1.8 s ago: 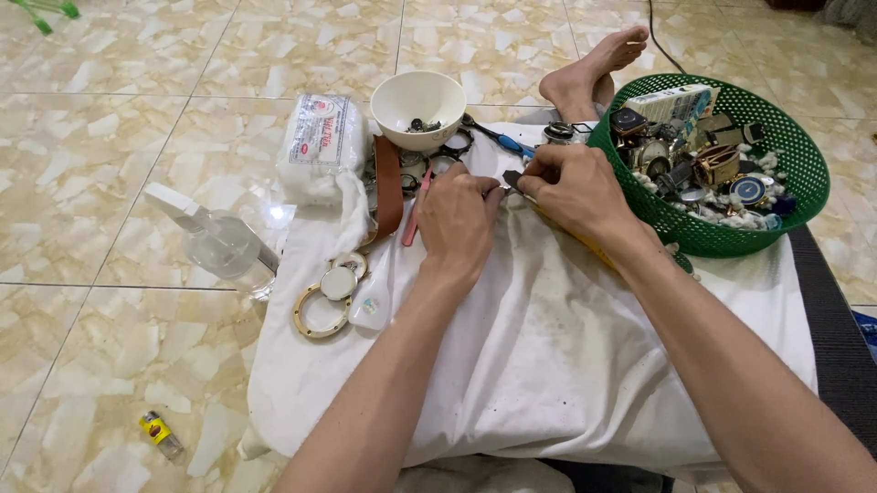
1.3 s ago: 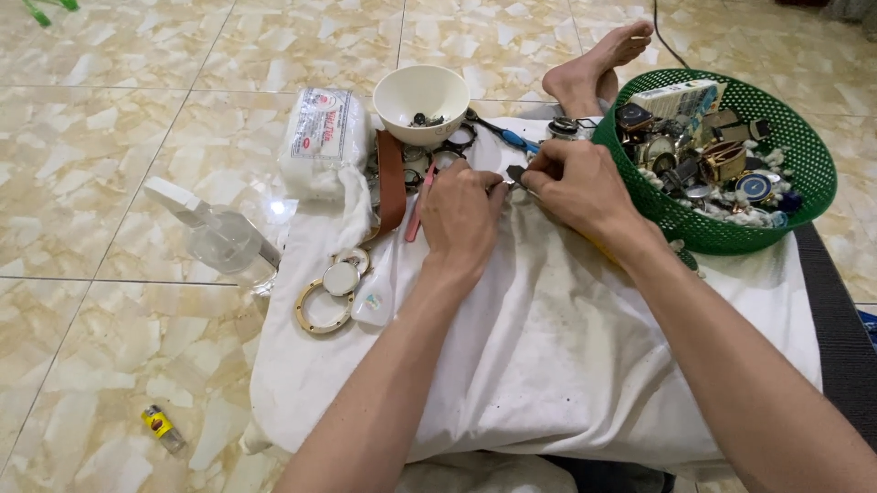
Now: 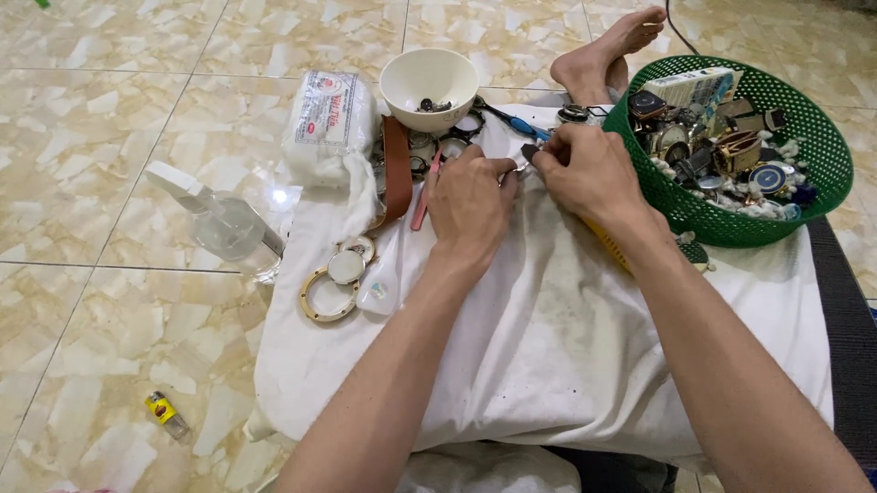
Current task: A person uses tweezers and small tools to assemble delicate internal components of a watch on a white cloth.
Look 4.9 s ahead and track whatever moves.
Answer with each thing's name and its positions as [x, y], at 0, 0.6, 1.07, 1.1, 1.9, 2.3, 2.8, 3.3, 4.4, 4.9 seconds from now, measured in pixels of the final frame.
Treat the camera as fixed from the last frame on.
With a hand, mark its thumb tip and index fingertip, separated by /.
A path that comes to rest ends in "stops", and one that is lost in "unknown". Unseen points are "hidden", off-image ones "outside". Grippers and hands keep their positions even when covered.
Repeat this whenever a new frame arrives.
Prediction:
right hand: [543, 161]/[548, 166] [538, 175]/[550, 173] [537, 173]/[547, 179] [537, 174]/[547, 180] [541, 176]/[546, 184] [541, 178]/[547, 185] [542, 174]/[541, 176] stops

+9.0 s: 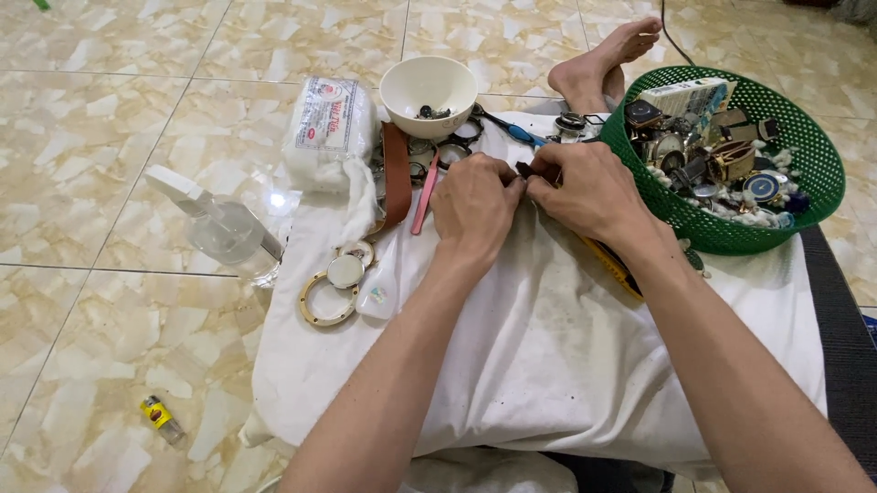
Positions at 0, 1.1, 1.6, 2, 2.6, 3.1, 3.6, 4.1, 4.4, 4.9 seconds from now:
yellow utility knife: [586, 240] [584, 239] [584, 241] [584, 244] [598, 239] [589, 216] [582, 195] [574, 175] [571, 181] [566, 192]
small metal watch case: [521, 179] [519, 179] [519, 179] [517, 182] [511, 164] [527, 160] [519, 172] [512, 183] [472, 147] [469, 178]
left hand: [512, 182]/[514, 182] [512, 183]/[513, 183] [511, 183]/[512, 182] [510, 183]/[512, 182] [502, 171]/[508, 164] [515, 165]/[516, 165] [513, 177]/[507, 162] [502, 200]/[502, 191] [472, 152]/[472, 159] [482, 169]/[476, 159]
right hand: [536, 181]/[535, 177] [536, 182]/[536, 177] [534, 180]/[533, 178] [535, 182]/[536, 180] [554, 181]/[546, 180] [530, 172]/[527, 156] [540, 158]/[550, 162] [566, 184]/[575, 167] [546, 179]/[545, 174] [560, 196]/[571, 173]

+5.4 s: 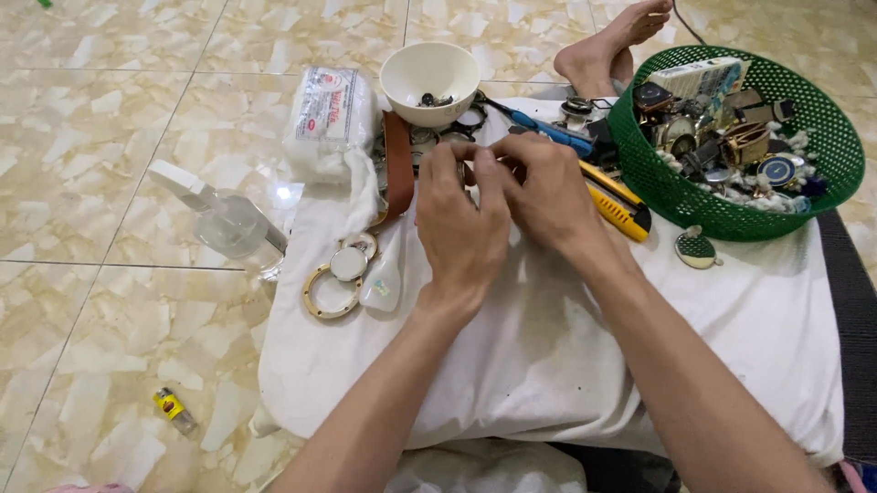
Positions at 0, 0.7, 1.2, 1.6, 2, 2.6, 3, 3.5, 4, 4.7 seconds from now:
blue and black toothbrush: [537, 126] [533, 126] [546, 156] [582, 179] [584, 188] [564, 188] [532, 199] [556, 240] [599, 224] [565, 190]
left hand: [484, 153]/[482, 159] [472, 189]/[477, 169] [462, 184]/[472, 159] [463, 187]/[473, 155] [453, 183]/[463, 145] [456, 185]/[462, 148] [453, 184]/[457, 148] [462, 185]/[467, 161] [456, 202]/[458, 187] [445, 186]/[455, 164]
right hand: [491, 163]/[483, 159] [558, 137]/[550, 134] [568, 181]/[557, 167] [602, 202]/[599, 188] [600, 205]/[584, 179] [574, 208]/[560, 180] [552, 218]/[532, 195] [573, 257]/[552, 229] [611, 243]/[600, 228] [576, 209]/[560, 196]

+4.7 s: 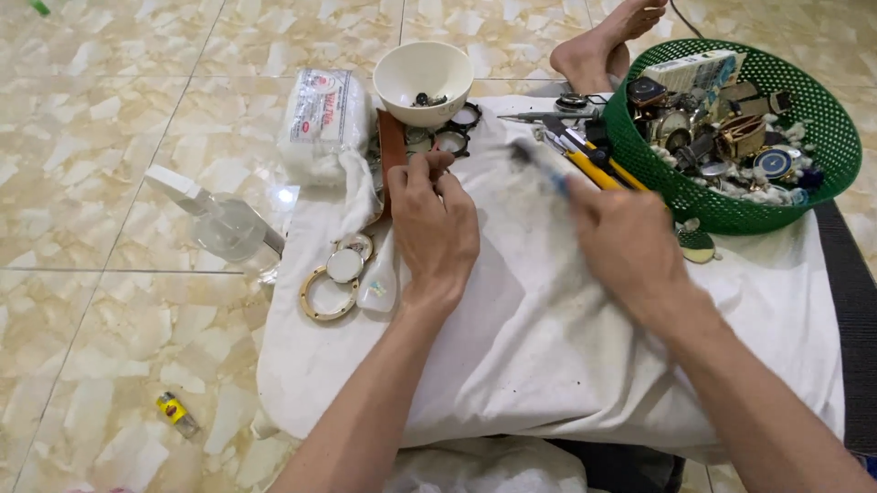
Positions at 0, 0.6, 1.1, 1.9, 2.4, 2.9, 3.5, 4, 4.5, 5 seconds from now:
small metal watch case: hidden hidden hidden hidden hidden hidden [461, 198] [471, 201] [492, 175] [496, 170]
blue and black toothbrush: [562, 185] [556, 166] [597, 211] [633, 240] [602, 219] [561, 222] [608, 248] [579, 274] [606, 231] [567, 178]
left hand: [442, 183]/[452, 161] [454, 193]/[465, 172] [450, 186]/[455, 169] [452, 180]/[455, 169] [455, 174]/[456, 170] [451, 177]/[453, 169] [467, 192]/[478, 164] [482, 195]/[488, 179] [504, 176]/[499, 140] [501, 189]/[509, 144]
right hand: [574, 204]/[559, 191] [568, 189]/[552, 170] [614, 232]/[609, 209] [634, 256]/[640, 285] [612, 230]/[614, 228] [581, 256]/[559, 228] [629, 272]/[614, 246] [608, 300]/[588, 272] [613, 241]/[621, 197] [571, 185]/[563, 180]

